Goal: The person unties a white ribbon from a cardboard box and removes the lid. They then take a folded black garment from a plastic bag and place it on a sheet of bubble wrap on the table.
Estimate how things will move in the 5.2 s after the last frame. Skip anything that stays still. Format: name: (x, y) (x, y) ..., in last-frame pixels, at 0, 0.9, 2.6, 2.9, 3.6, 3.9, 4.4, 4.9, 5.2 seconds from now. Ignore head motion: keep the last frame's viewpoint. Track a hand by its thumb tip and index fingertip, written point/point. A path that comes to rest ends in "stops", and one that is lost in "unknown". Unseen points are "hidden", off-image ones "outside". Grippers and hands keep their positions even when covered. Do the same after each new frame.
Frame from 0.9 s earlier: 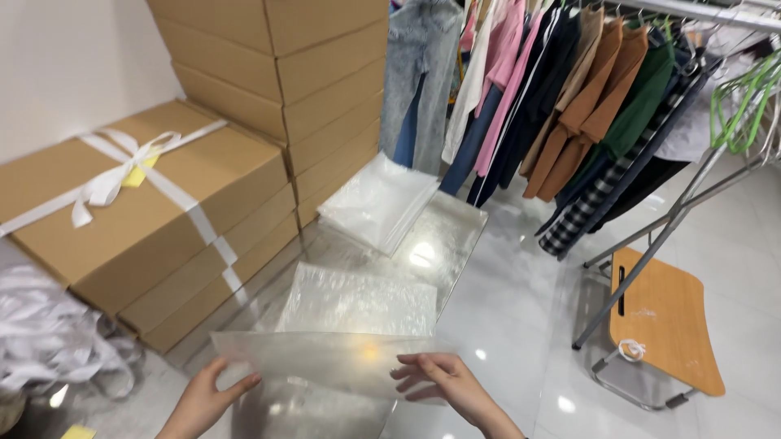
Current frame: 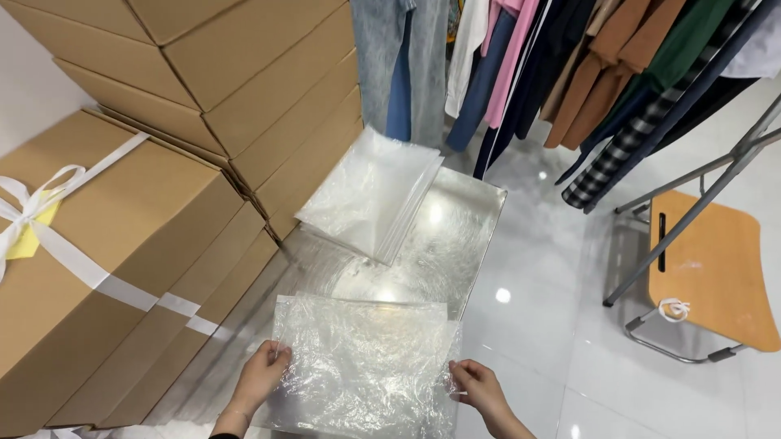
clear plastic bag: (364, 366) (357, 355) (366, 274) (383, 217) (368, 183) (369, 190) stops
left hand: (287, 349)/(289, 353) (347, 376)/(324, 345) unknown
right hand: (450, 363)/(454, 375) (438, 338)/(458, 321) (426, 237)/(405, 229) (424, 142)/(423, 143) (365, 165)/(354, 145) (367, 172)/(357, 152) (392, 173)/(383, 174) (381, 169)/(368, 171) (377, 281)/(362, 283)

